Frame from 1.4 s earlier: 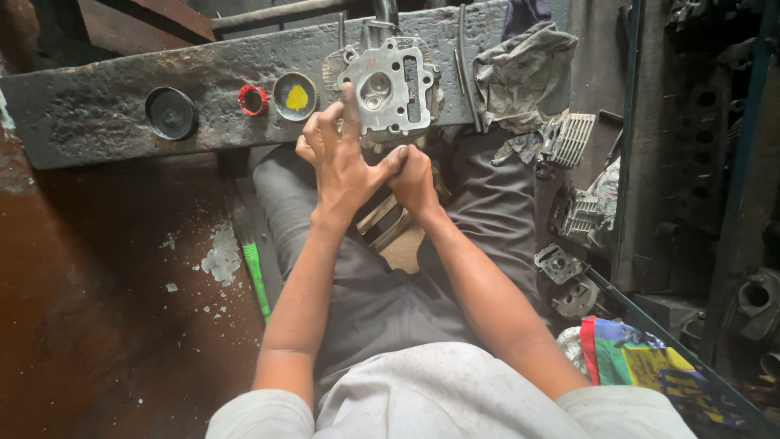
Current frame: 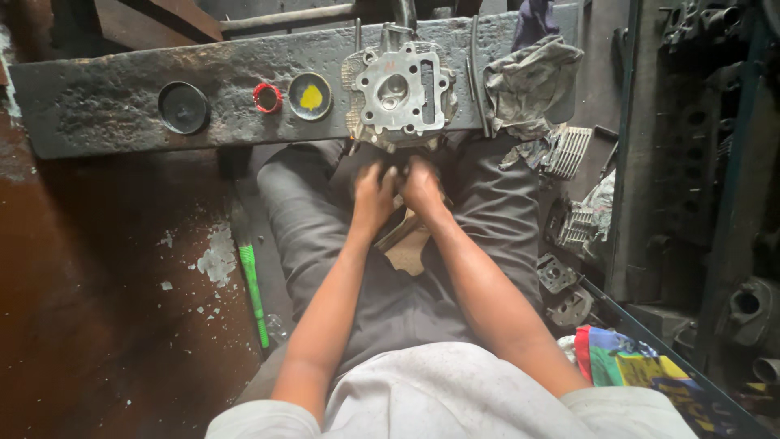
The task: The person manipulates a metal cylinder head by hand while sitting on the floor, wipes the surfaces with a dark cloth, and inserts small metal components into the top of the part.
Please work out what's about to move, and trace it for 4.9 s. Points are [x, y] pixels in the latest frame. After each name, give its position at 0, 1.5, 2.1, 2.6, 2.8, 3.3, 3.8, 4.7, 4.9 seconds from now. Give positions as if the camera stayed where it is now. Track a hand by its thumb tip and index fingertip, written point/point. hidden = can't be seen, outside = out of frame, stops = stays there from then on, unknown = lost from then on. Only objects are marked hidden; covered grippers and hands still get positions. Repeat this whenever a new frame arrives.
small metal engine valve: [390, 101] [401, 109] [398, 111] [404, 105] [407, 104] [404, 111] [406, 109] [410, 103] [418, 105]
left hand: [392, 169]/[382, 162] [396, 179]/[413, 182] [398, 161]/[413, 167] [399, 164]/[411, 163] [402, 163]/[411, 162] [399, 160]/[411, 163] [396, 156]/[412, 158] [394, 154]/[408, 156] [393, 154]/[404, 155]
right hand: [396, 179]/[404, 170] [412, 149]/[417, 142] [401, 172]/[405, 163] [408, 156]/[412, 149] [413, 148]/[418, 141] [401, 168]/[406, 160] [400, 168]/[404, 161] [406, 161]/[411, 154] [418, 149]/[423, 143]

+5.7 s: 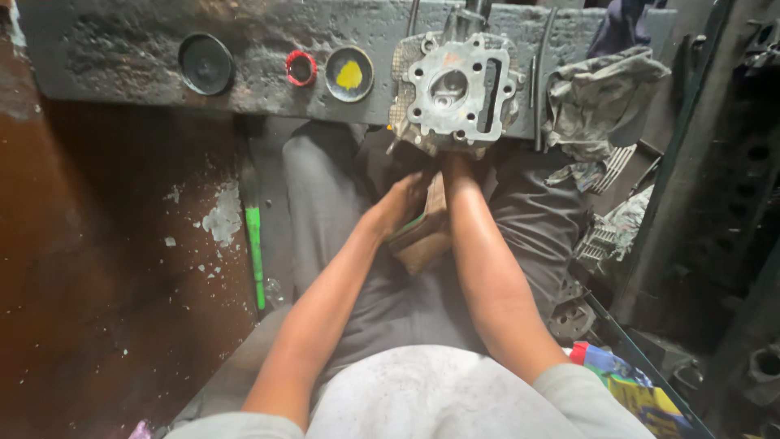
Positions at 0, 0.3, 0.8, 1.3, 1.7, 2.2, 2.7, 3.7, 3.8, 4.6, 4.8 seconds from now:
small metal engine valve: [445, 99] [433, 105] [443, 99] [441, 97] [442, 95] [444, 104] [439, 104] [432, 101] [435, 99] [425, 99] [423, 99]
left hand: [420, 165]/[432, 166] [422, 155]/[433, 156] [414, 163]/[429, 160] [414, 164]/[428, 164] [367, 153]/[361, 145] [363, 126]/[345, 97] [362, 129]/[344, 101] [360, 127]/[340, 98] [361, 126]/[341, 95] [404, 169]/[416, 111] [404, 169]/[417, 111]
right hand: [444, 143]/[449, 138] [423, 167]/[428, 160] [436, 161]/[442, 155] [437, 157]/[443, 151] [452, 154]/[457, 148] [449, 177]/[456, 160] [427, 177]/[432, 167] [429, 174]/[432, 173] [430, 175]/[432, 172] [422, 174]/[429, 167] [427, 175]/[426, 164]

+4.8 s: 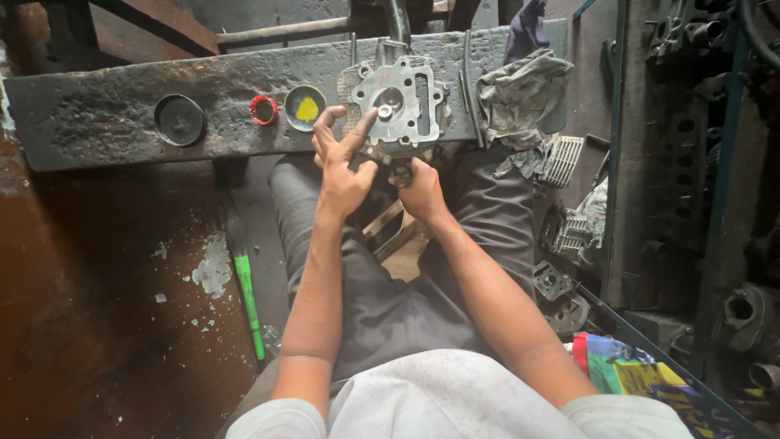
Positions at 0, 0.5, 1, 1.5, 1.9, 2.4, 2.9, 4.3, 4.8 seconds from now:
left hand: [371, 166]/[374, 114] [361, 168]/[371, 114] [381, 164]/[371, 108] [363, 169]/[371, 117] [379, 164]/[376, 113] [342, 179]/[300, 165] [401, 167]/[399, 172] [404, 192]/[398, 168] [404, 194]/[403, 168]

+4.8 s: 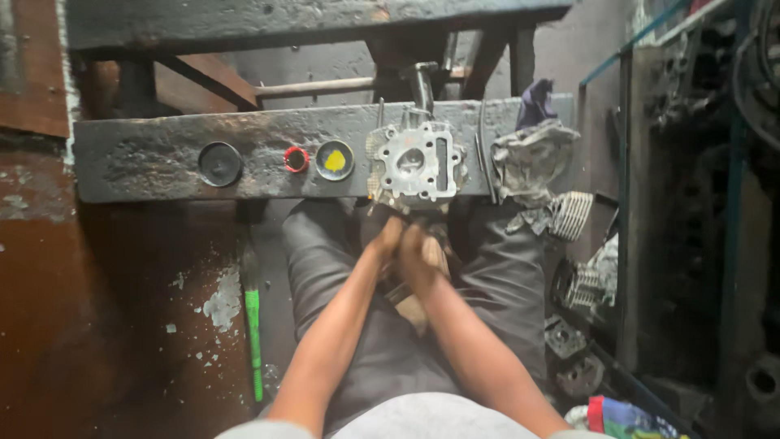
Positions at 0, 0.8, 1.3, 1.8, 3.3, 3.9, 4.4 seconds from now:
left hand: [414, 238]/[414, 214] [423, 234]/[428, 210] [419, 236]/[424, 213] [419, 238]/[424, 214] [414, 247]/[421, 234] [414, 221]/[413, 214] [415, 218]/[407, 212]
right hand: [413, 217]/[418, 210] [416, 218]/[422, 211] [415, 216]/[422, 210] [420, 210]/[428, 204] [434, 205]/[445, 202] [453, 221]/[447, 219] [450, 217]/[445, 222]

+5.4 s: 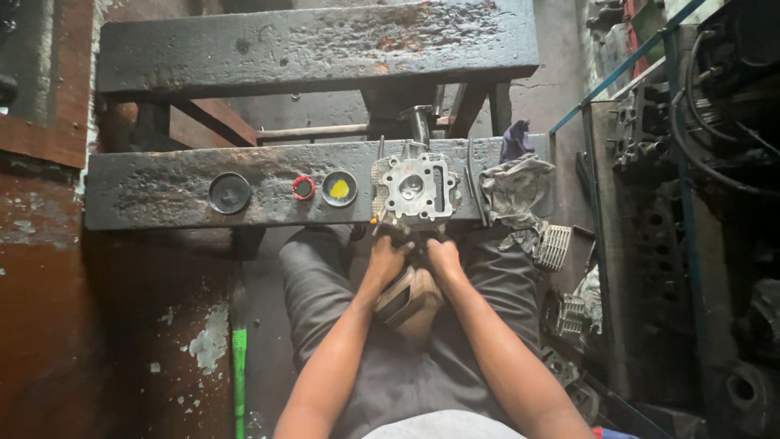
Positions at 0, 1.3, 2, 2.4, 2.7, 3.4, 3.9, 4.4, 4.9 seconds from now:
left hand: [410, 242]/[401, 238] [403, 254]/[386, 244] [345, 220]/[334, 195] [345, 219]/[336, 197] [344, 218]/[336, 198] [343, 219]/[335, 198] [345, 218]/[329, 192] [377, 233]/[390, 196] [379, 233]/[391, 195]
right hand: [429, 241]/[422, 241] [417, 239]/[421, 239] [408, 249]/[410, 239] [404, 247]/[416, 247] [406, 245]/[415, 242] [409, 250]/[409, 241] [404, 248]/[408, 240] [397, 251]/[405, 242] [396, 250]/[408, 246]

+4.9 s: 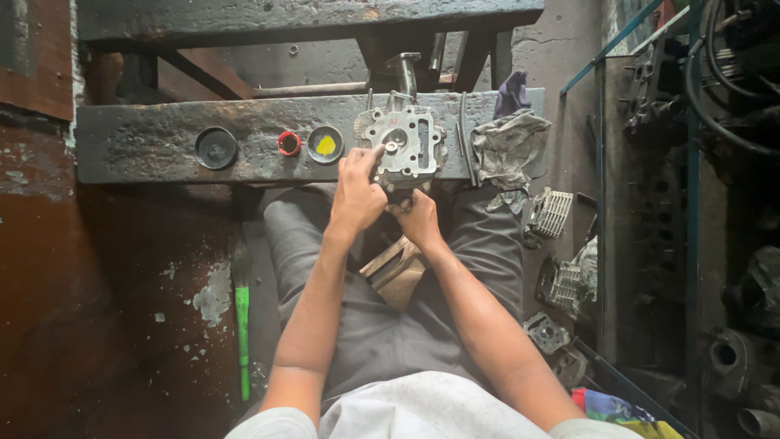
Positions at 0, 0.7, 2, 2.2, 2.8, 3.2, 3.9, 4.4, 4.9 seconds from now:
small metal engine valve: [391, 146] [393, 148] [399, 149] [400, 149] [403, 156] [416, 147] stops
left hand: [368, 186]/[381, 147] [369, 178]/[382, 147] [508, 174]/[505, 168] [505, 166]/[505, 163] [439, 259]/[428, 240] [405, 206]/[404, 207] [409, 206]/[398, 193] [409, 210]/[395, 207] [407, 211]/[390, 194]
right hand: [390, 209]/[402, 204] [391, 205]/[399, 206] [393, 211]/[411, 211] [395, 210]/[410, 210] [397, 215]/[406, 206] [409, 228]/[411, 218] stops

